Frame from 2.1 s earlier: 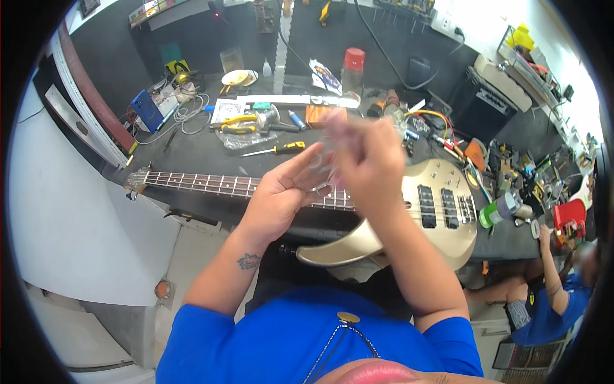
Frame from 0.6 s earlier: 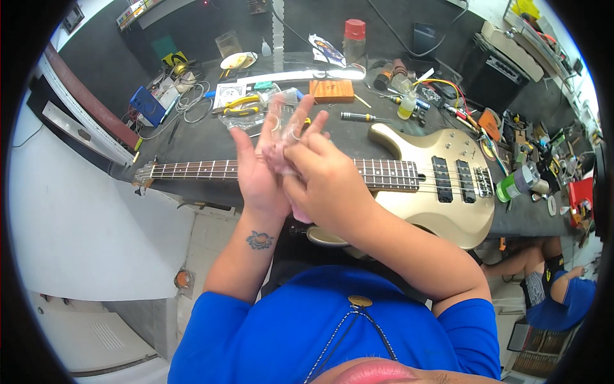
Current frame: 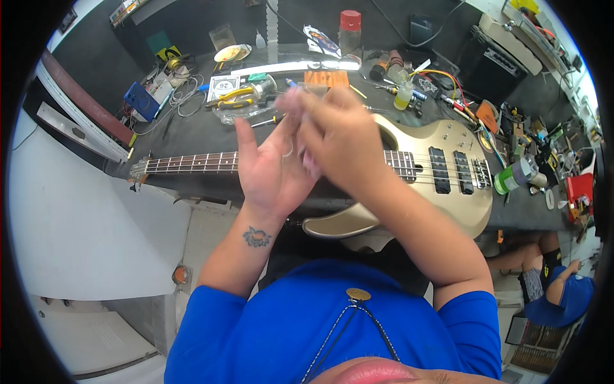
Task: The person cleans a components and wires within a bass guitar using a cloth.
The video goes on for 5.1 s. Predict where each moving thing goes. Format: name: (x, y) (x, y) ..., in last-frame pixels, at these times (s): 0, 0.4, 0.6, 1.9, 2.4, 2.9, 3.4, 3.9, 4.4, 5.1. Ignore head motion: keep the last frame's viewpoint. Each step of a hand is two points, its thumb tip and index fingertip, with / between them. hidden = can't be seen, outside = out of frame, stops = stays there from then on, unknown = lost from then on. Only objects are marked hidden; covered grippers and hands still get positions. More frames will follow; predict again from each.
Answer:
pink cloth: (299, 120) (278, 178) (300, 176) (316, 154) (317, 140) (293, 158) (303, 152) (307, 155) (326, 172) (299, 152)
clear plastic control plate: (291, 144) (279, 133) (273, 131) (309, 143) (307, 158) (301, 140) (299, 169) (298, 167) (288, 146) (297, 153)
left hand: (231, 123)/(310, 100) (211, 114)/(281, 88) (214, 114)/(278, 88) (302, 126)/(323, 104) (292, 126)/(326, 107) (285, 126)/(318, 105) (269, 131)/(311, 121) (281, 129)/(318, 122) (270, 128)/(290, 114) (268, 132)/(322, 121)
right hand: (304, 126)/(292, 103) (289, 181)/(276, 159) (303, 171)/(284, 150) (323, 151)/(317, 120) (326, 147)/(331, 110) (315, 167)/(306, 131) (313, 158)/(304, 126) (318, 155)/(320, 126) (336, 147)/(326, 122) (307, 167)/(303, 132)

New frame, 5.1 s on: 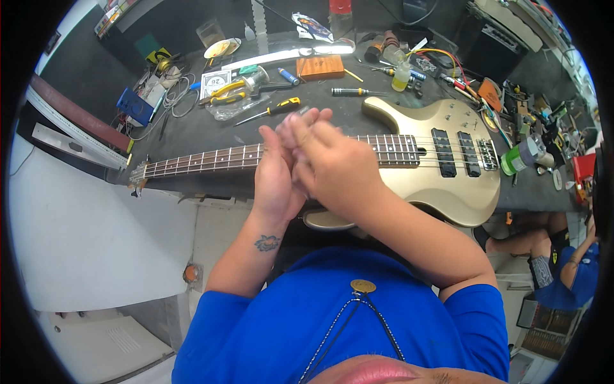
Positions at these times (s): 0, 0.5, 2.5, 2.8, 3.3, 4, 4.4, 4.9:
pink cloth: (296, 142) (307, 175) (442, 83) stops
clear plastic control plate: (292, 144) (267, 144) (379, 137) (391, 140) (458, 107) (456, 113) (458, 109) (459, 81)
left hand: (258, 125)/(315, 108) (230, 117)/(258, 94) (370, 139)/(369, 116) (378, 136)/(374, 113) (438, 120)/(447, 99) (439, 109)/(441, 100) (436, 100)/(439, 86) (447, 85)/(447, 82)
right hand: (303, 158)/(295, 122) (331, 183)/(311, 172) (393, 167)/(389, 174) (407, 170)/(401, 173) (478, 116)/(473, 110) (472, 114)/(473, 111) (484, 107)/(484, 103) (459, 112)/(465, 111)

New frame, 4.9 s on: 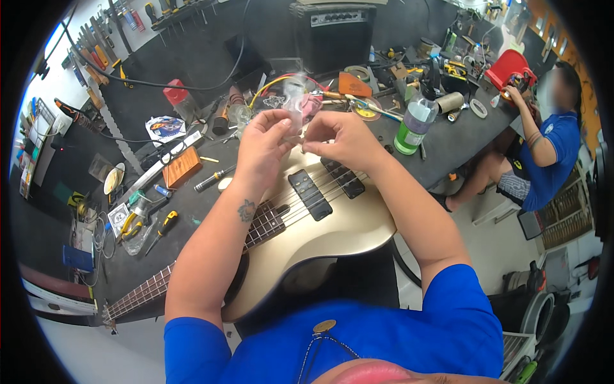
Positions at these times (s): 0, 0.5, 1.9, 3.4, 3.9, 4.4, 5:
clear plastic control plate: (296, 108) (329, 111) (325, 134) (329, 132) (322, 135) stops
left hand: (286, 120)/(287, 115) (300, 134)/(306, 121) (309, 139)/(301, 128) (309, 141)/(301, 137) (280, 94)/(273, 96) (286, 161)/(289, 149) (287, 165)/(293, 152)
right hand: (310, 140)/(316, 134) (351, 98)/(352, 105) (344, 125)/(347, 123) (346, 123)/(349, 121) (350, 113)/(352, 118) (344, 125)/(347, 122) (345, 124)/(348, 122)

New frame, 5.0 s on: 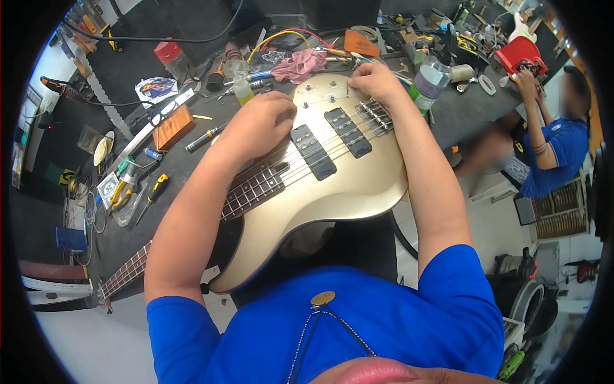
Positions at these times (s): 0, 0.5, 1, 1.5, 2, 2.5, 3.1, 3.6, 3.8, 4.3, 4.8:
left hand: (287, 121)/(292, 109) (286, 121)/(294, 107) (286, 121)/(295, 108) (286, 122)/(296, 107) (263, 103)/(265, 88) (243, 124)/(239, 116) (238, 114)/(236, 107) (284, 100)/(281, 89) (294, 94)/(285, 87) (299, 103)/(292, 92) (304, 110)/(301, 105)
right hand: (348, 83)/(352, 82) (348, 82)/(352, 81) (349, 83)/(352, 82) (350, 85)/(353, 84) (348, 79)/(350, 79) (338, 80)/(340, 79) (338, 77)/(341, 76) (334, 79)/(337, 69) (310, 106)/(307, 84) (317, 95)/(314, 85) (359, 64)/(354, 59)

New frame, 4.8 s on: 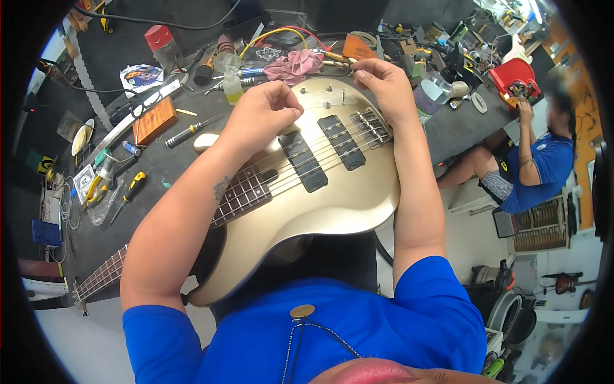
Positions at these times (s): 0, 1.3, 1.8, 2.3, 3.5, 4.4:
left hand: (296, 114)/(294, 108) (297, 103)/(292, 101) (297, 103)/(293, 100) (298, 103)/(295, 100) (295, 116)/(292, 102) (296, 114)/(293, 95)
right hand: (358, 71)/(353, 65) (354, 90)/(348, 85) (354, 93)/(347, 88) (351, 93)/(350, 88) (357, 89)/(356, 86) (357, 90)/(356, 86)

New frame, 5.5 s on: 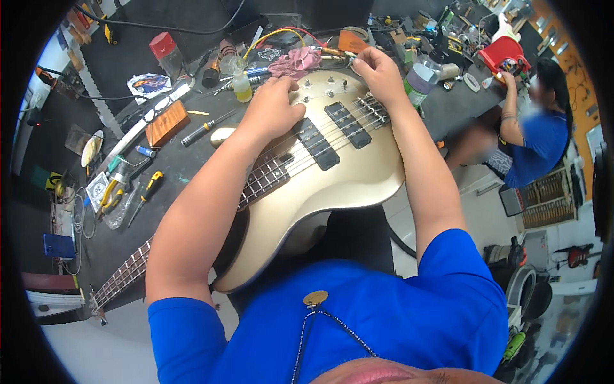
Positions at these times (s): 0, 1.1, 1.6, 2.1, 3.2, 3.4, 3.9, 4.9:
left hand: (298, 108)/(292, 89) (246, 318)/(250, 286) (247, 297)/(250, 286) (247, 297)/(251, 288) unknown
right hand: (353, 62)/(355, 61) (351, 232)/(382, 206) (354, 226)/(379, 204) (355, 228)/(379, 205) (357, 227)/(380, 204) (357, 227)/(378, 205) (354, 227)/(380, 206) (319, 201)/(327, 192)

